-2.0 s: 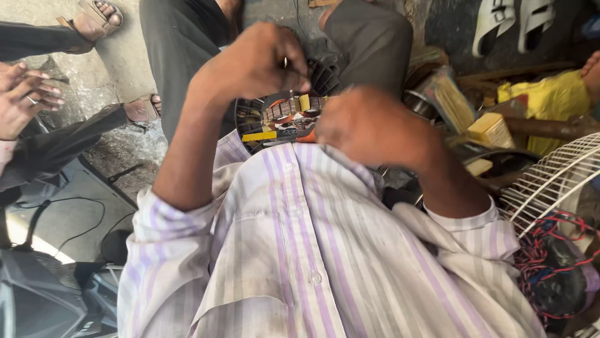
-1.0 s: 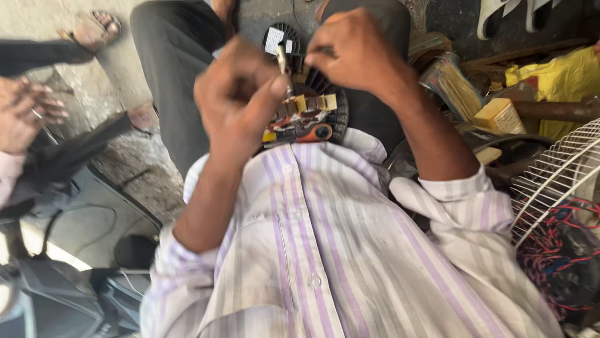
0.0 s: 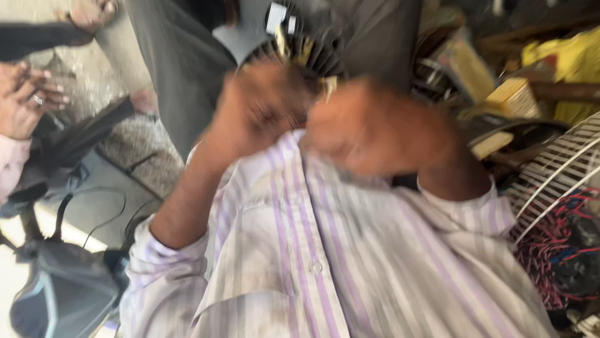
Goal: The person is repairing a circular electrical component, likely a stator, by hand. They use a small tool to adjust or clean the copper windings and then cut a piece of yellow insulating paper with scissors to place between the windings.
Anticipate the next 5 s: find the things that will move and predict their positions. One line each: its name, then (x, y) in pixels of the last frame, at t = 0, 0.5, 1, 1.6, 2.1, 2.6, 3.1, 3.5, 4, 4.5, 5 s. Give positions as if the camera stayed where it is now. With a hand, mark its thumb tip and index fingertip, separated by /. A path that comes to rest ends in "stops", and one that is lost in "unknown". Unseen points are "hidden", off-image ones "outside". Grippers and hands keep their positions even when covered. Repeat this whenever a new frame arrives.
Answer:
left hand: (296, 109)/(286, 109) (310, 68)/(307, 56) (301, 60)/(286, 51) (322, 49)/(297, 48) (283, 95)/(270, 97) (294, 143)/(291, 132) (283, 84)/(280, 83) (304, 56)/(287, 46) (295, 128)/(285, 127) (286, 66)/(282, 63) (305, 89)/(288, 74)
right hand: (312, 149)/(322, 139) (327, 129)/(333, 122) (316, 44)/(320, 45) (325, 28)/(326, 15) (306, 31)/(307, 23) (302, 101)/(303, 90) (314, 136)/(323, 135) (317, 37)/(327, 31) (307, 66)/(306, 59) (329, 155)/(333, 150) (311, 75)/(323, 69)

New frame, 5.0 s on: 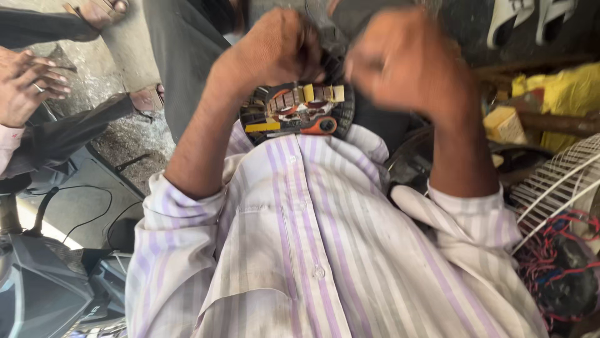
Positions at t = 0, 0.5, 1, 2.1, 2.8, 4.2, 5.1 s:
left hand: (333, 82)/(320, 65) (333, 67)/(318, 55) (313, 107)/(303, 103) (323, 51)/(321, 32) (338, 58)/(320, 50) (316, 66)/(314, 58) (323, 122)/(322, 121)
right hand: (341, 68)/(354, 64) (323, 61)/(323, 50) (316, 67)/(315, 57) (366, 69)/(370, 62) (351, 37)/(358, 30) (348, 83)/(351, 80) (329, 89)/(331, 85)

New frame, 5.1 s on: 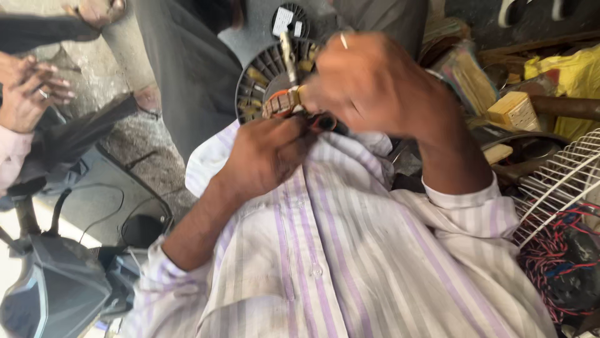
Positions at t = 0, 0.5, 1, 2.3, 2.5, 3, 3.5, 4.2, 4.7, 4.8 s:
copper-wound stator with metal shaft: (284, 103) (293, 112) (286, 113) (307, 103) (299, 101) (295, 102) (306, 99) (279, 140) stops
left hand: (306, 136)/(304, 136) (291, 122)/(283, 80) (282, 132)/(274, 108) (279, 124)/(290, 108) (290, 130)/(291, 114) (263, 123)/(268, 113) (298, 119)/(295, 98) (193, 92)/(176, 68) (194, 130)/(185, 119) (217, 156)/(209, 144)
right hand: (308, 105)/(309, 100) (334, 23)/(328, 22) (295, 131)/(285, 87) (301, 116)/(297, 87) (300, 121)/(299, 93) (303, 122)/(300, 87) (301, 123)/(298, 87) (342, 75)/(342, 41) (341, 19)/outside (318, 42)/(318, 7)

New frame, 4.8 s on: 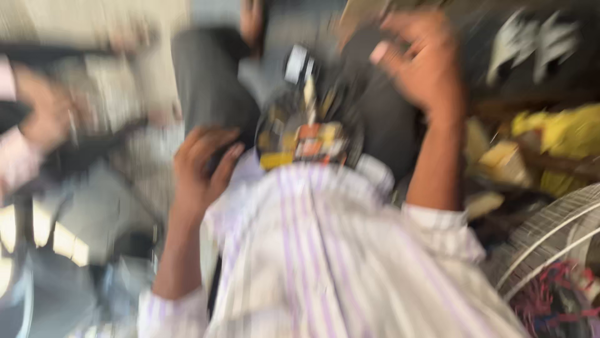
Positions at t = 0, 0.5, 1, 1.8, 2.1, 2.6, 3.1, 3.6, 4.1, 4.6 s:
orange-handled scissors: (334, 142) (331, 148) (375, 134) (394, 167) (416, 130) (427, 130) (391, 97) (304, 109) (289, 166) (307, 169)
yellow insulating paper sheet: hidden hidden hidden outside outside (428, 31) (303, 88) (244, 50) (220, 72) (204, 60)
left hand: (239, 148)/(234, 134) (286, 158)/(283, 133) (318, 123)/(333, 109) (577, 299)/outside outside (317, 20)/outside (226, 86)/(193, 41) (235, 96)/(178, 60) (208, 99)/(170, 76) (217, 98)/(177, 69)
right hand: (366, 53)/(374, 19) (355, 153)/(360, 135) (383, 147)/(390, 131) (394, 173)/(392, 151) (445, 155)/(411, 138) (475, 114)/(427, 95) (388, 88)/(373, 66) (309, 109)/(305, 57) (313, 190)/(283, 148) (326, 193)/(301, 138)

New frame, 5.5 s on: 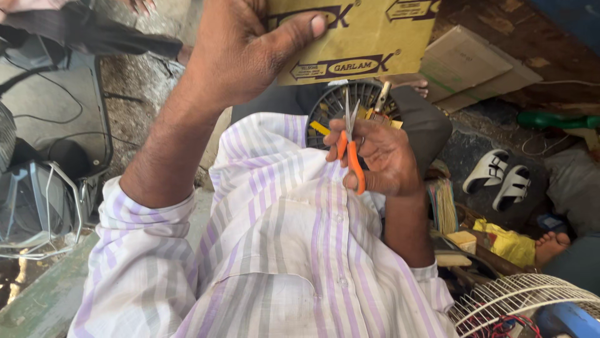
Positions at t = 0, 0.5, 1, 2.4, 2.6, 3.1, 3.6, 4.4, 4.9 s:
orange-handled scissors: (349, 146) (346, 135) (346, 135) (345, 137) (351, 139) (356, 141) (375, 97) (347, 162) (327, 150)
yellow insulating paper sheet: (352, 33) (362, 60) (358, 67) (371, 33) (374, 31) (389, 52) (405, 75) (367, 28) (373, 91)
left hand: (318, 24)/(316, 20) (329, 42)/(325, 53) (329, 55)/(329, 48) (334, 88)/(338, 67) (337, 89)/(343, 68) (343, 98)/(351, 78) (391, 168)/(394, 100) outside (322, 70)/(336, 58)
right hand: (352, 184)/(340, 124) (343, 173)/(338, 117) (343, 171)/(338, 119) (335, 162)/(333, 139) (343, 163)/(339, 137) (347, 159)/(350, 144) (336, 146)/(357, 114) (330, 193)/(330, 131) (327, 187)/(313, 122)

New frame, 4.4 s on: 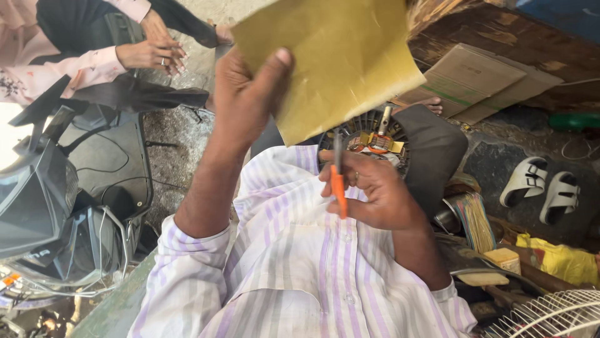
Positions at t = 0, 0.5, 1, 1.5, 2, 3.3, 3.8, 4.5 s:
orange-handled scissors: (337, 177) (319, 168) (313, 163) (309, 158) (309, 154) (314, 152) (308, 169) (313, 174)
yellow insulating paper sheet: (333, 61) (349, 112) (338, 99) (332, 105) (336, 104) (365, 119) (354, 128) (333, 110)
left hand: (287, 44)/(290, 25) (302, 99)/(314, 87) (284, 90)/(286, 68) (290, 98)/(283, 91) (290, 95)/(284, 93) (304, 122)/(302, 104) (312, 127)/(307, 121) (293, 99)/(286, 93)
right hand: (326, 206)/(319, 151) (323, 202)/(304, 144) (324, 192)/(297, 146) (317, 190)/(297, 142) (311, 187)/(296, 139) (309, 176)/(301, 136) (304, 178)/(302, 162) (319, 201)/(300, 158)

